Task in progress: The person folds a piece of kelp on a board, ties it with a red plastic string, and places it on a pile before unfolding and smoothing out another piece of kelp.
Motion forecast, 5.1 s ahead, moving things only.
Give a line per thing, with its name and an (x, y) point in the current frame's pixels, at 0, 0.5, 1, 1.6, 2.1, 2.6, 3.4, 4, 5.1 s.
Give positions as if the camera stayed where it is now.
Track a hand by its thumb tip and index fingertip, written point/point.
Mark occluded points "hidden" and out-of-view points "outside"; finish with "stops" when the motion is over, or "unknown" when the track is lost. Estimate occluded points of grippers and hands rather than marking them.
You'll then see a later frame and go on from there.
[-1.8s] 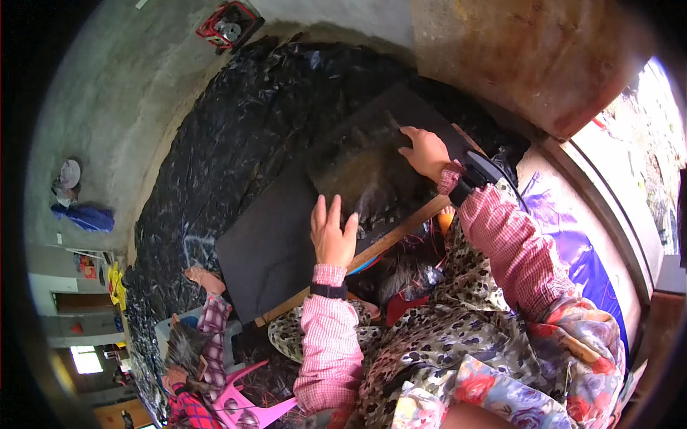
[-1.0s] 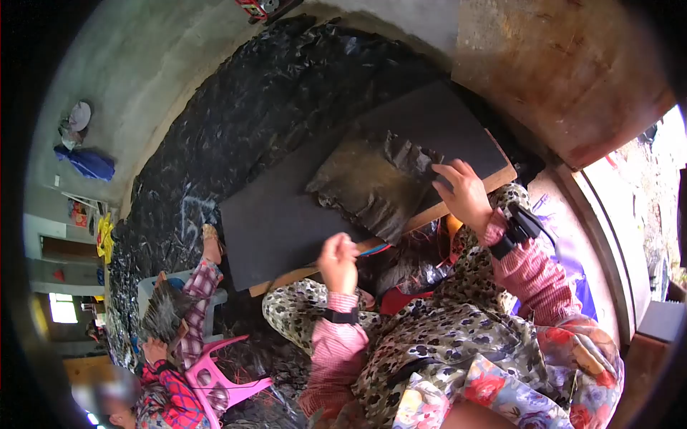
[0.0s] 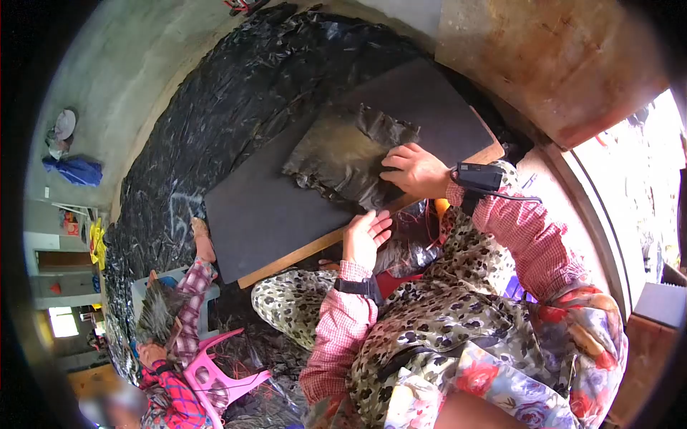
folded dark green kelp piece: (349, 157) (341, 174) (331, 163) (340, 159) (341, 175) (339, 173) (329, 168) (342, 164) (342, 169)
left hand: (369, 211)/(375, 212) (335, 223)/(338, 224) (354, 192)/(342, 169) unknown
right hand: (398, 192)/(385, 175) (387, 206)/(372, 194) (367, 179)/(362, 164) (380, 142)/(374, 150) (385, 187)/(382, 172) (395, 197)/(380, 184) (360, 199)/(349, 179) (359, 202)/(346, 183) (418, 195)/(413, 182)

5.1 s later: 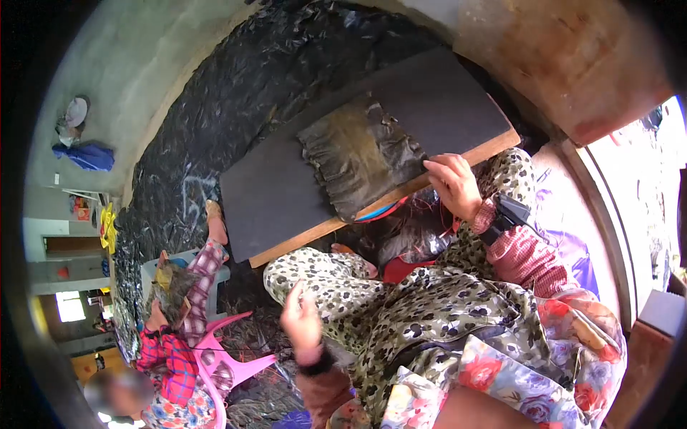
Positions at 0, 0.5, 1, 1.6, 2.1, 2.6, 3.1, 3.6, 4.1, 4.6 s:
red plastic string: hidden hidden hidden hidden hidden (500, 228) (544, 232) (591, 192) (401, 250) (366, 231)
left hand: (310, 295)/(302, 282) (365, 228)/(354, 207) (345, 291)/(346, 288) (369, 253)/(370, 254) (390, 274)/(383, 272) (390, 280)/(386, 276) (395, 269)/(391, 262) (387, 259)/(386, 250) (384, 238)/(396, 234) (291, 248)/(305, 239)
right hand: (433, 179)/(428, 165) (414, 187)/(409, 174) (431, 244)/(434, 243) (543, 236)/(542, 235) (509, 254)/(510, 254) (489, 235)/(493, 232) (546, 233)/(544, 231) (599, 195)/(593, 194) (419, 261)/(414, 258) (437, 214)/(436, 214)

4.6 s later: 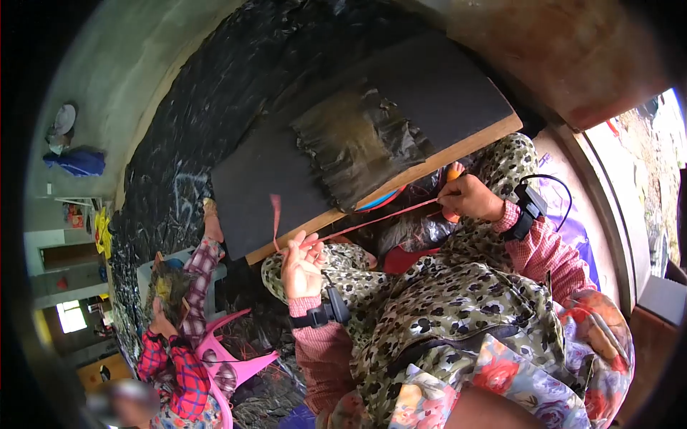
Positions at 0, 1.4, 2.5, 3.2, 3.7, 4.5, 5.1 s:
folded dark green kelp piece: (356, 145) (356, 145) (360, 131) (348, 117) (345, 124) (347, 133) (367, 147)
red plastic string: (370, 222) (405, 182) (398, 200) (383, 144) (450, 114) stops
left hand: (288, 244)/(303, 233) (380, 183)/(375, 161) (379, 174)/(373, 153) (363, 144)/(357, 132) (371, 145)/(366, 136) (378, 190)/(361, 173) (348, 201)/(344, 196)
right hand: (444, 202)/(443, 201) (420, 186)/(421, 190) (425, 200)/(425, 197) (433, 105)/(436, 95) (390, 132)/(369, 111) (393, 147)/(380, 132) (425, 167)/(411, 161)

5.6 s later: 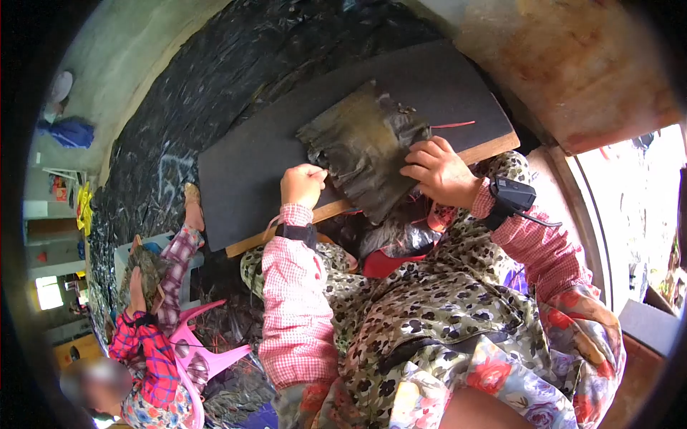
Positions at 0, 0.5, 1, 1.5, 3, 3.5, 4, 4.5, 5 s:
red plastic string: (445, 125) (328, 177) (327, 170) (326, 171) (322, 170) (342, 152) (447, 92) (436, 126) (430, 108)
left hand: (323, 173)/(322, 175) (317, 171)/(319, 171) (314, 157)/(316, 156) (308, 157)/(309, 155) (303, 169)/(305, 164) (330, 154)/(333, 148) (309, 178)/(312, 175) (317, 181)/(319, 178) (324, 181)/(326, 178)
right hand: (420, 187)/(407, 170) (446, 120)/(444, 116) (416, 96)/(410, 100) (416, 101)/(415, 99) (396, 78)/(392, 79) (344, 157)/(342, 152) (478, 46)/(468, 47) (417, 123)/(425, 114) (416, 129)/(427, 132)

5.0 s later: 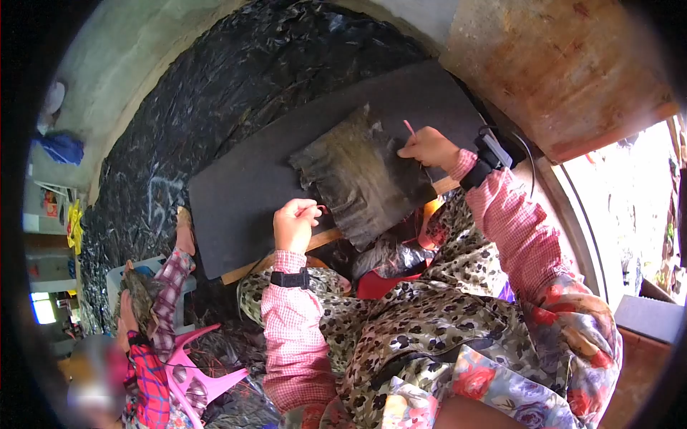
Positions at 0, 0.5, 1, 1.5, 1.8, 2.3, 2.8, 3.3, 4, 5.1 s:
red plastic string: (412, 133) (408, 145) (410, 127) (359, 144) (342, 146) (315, 179) (312, 188) (316, 189) (317, 193) (322, 192)
left hand: (314, 207)/(315, 204) (397, 174)/(398, 152) (399, 178)/(399, 157) (330, 216)/(326, 203) (320, 237)/(300, 226) (303, 216)/(300, 217) (299, 199)/(299, 195) (311, 210)/(312, 210) (310, 194)/(311, 186) (324, 197)/(326, 193)
right hand: (399, 154)/(409, 157) (409, 135)/(408, 134) (424, 99)/(417, 95) (364, 159)/(354, 159) (352, 162)/(350, 161) (329, 184)/(329, 183) (326, 189)/(325, 186) (328, 190)/(328, 189) (316, 190)/(320, 197) (325, 186)/(321, 187)

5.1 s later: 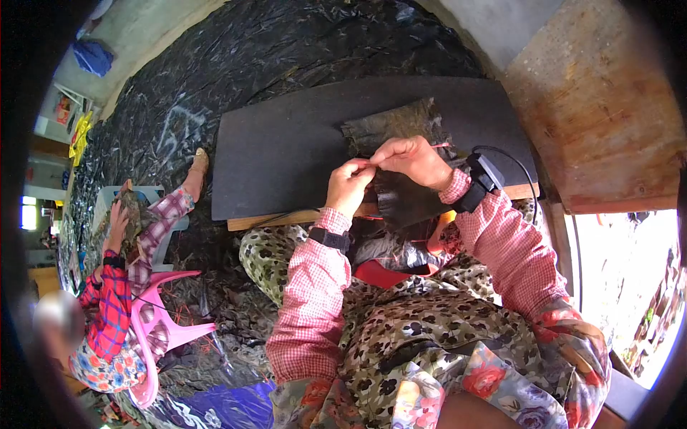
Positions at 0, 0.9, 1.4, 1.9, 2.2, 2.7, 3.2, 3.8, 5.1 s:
red plastic string: (374, 164) (411, 145) (411, 150) (389, 165) (393, 159) (398, 166) (376, 162) (372, 155) (378, 158)
left hand: (372, 169)/(374, 167) (372, 163)/(366, 168) (364, 164)/(367, 163) (350, 171)/(349, 171) (350, 154)/(357, 153) (366, 158)/(369, 159) (380, 166)/(384, 168) (361, 156)/(370, 150) (366, 165)/(364, 160)
right hand: (382, 159)/(377, 158) (391, 171)/(383, 166) (393, 180)/(380, 172) (425, 159)/(420, 152) (423, 159)/(419, 149) (419, 187)/(410, 179) (369, 154)/(363, 144) (379, 163)/(379, 158) (378, 163)/(383, 169)

